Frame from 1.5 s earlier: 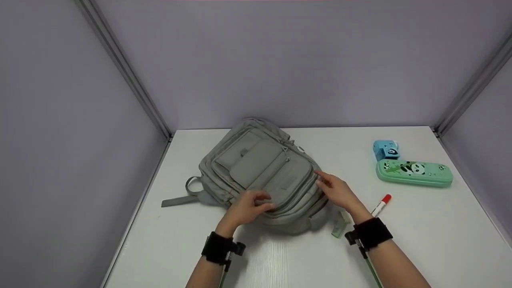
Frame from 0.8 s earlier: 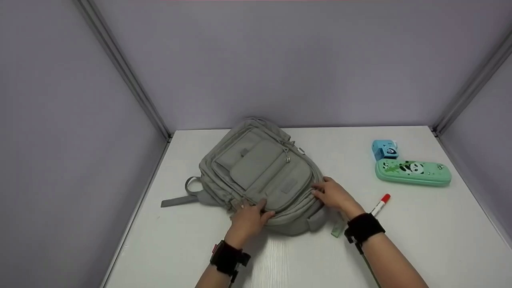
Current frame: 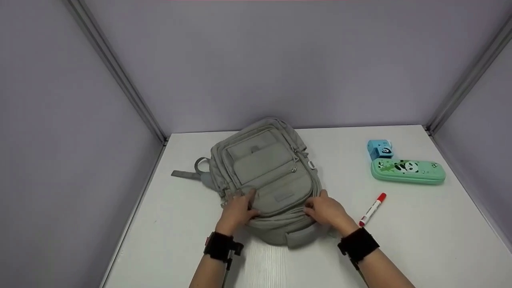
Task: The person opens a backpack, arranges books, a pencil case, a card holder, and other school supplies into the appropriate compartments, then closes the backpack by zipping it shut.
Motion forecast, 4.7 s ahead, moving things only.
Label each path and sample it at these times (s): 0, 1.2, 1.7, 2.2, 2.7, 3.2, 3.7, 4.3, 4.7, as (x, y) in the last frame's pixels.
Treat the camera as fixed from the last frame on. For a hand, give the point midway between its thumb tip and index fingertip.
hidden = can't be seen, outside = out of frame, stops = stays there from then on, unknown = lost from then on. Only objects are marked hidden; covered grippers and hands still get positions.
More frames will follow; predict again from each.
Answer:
left hand: (257, 200) (252, 186) (233, 182) (228, 186) (225, 180) (231, 186) (232, 195) (229, 201) (228, 194)
right hand: (304, 210) (301, 208) (295, 201) (289, 202) (290, 202) (286, 202) (285, 201) (284, 196) (284, 196)

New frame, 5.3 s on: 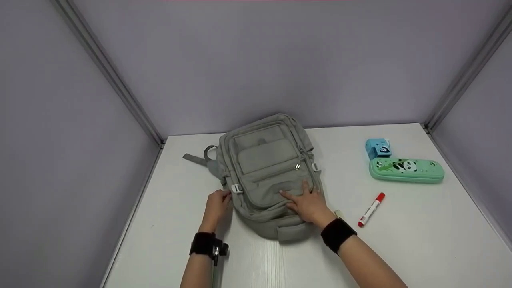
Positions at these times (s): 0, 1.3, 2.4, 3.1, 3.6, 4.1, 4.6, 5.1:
left hand: (230, 197) (243, 233) (264, 221) (270, 220) (265, 212) (266, 217) stops
right hand: (282, 198) (282, 198) (278, 211) (268, 229) (269, 224) (270, 228) (281, 223) (295, 218)

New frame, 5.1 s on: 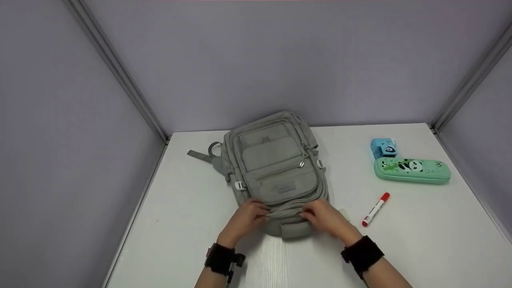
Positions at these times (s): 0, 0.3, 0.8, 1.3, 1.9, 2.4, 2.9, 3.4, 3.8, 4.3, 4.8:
left hand: (269, 217) (269, 218) (268, 215) (272, 216) (296, 218) (292, 223) (289, 225) (288, 227) (288, 228) (287, 232) (284, 233)
right hand: (299, 216) (305, 215) (321, 214) (317, 223) (302, 224) (303, 228) (317, 218) (322, 206) (324, 195) (327, 187) (331, 194)

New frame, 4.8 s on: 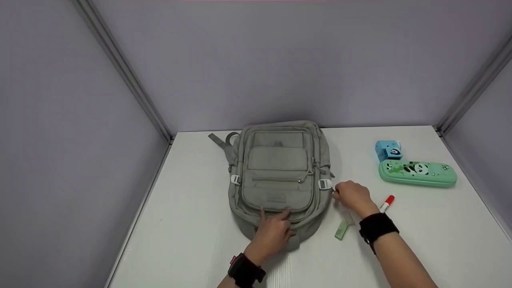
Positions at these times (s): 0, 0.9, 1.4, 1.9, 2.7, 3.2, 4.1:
left hand: (289, 235) (296, 239) (294, 243) (295, 238) (290, 227) (291, 224) (295, 216)
right hand: (336, 197) (340, 192) (338, 185) (340, 184) (325, 170) (323, 177) (320, 183)

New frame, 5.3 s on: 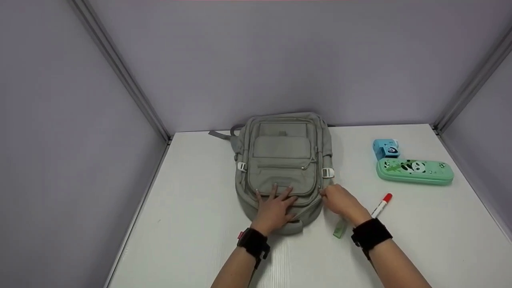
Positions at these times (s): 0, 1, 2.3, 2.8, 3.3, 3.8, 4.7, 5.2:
right hand: (321, 199) (317, 193) (311, 199) (319, 191) (321, 192) (325, 190) (296, 203) (292, 197)

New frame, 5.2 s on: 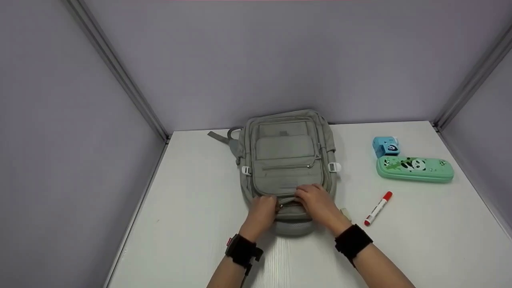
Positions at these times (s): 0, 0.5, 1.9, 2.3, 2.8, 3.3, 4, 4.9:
left hand: (274, 208) (271, 205) (254, 194) (250, 190) (247, 175) (246, 174) (241, 166) (242, 163)
right hand: (293, 197) (297, 195) (293, 204) (294, 195) (295, 199) (296, 188) (301, 191) (298, 188)

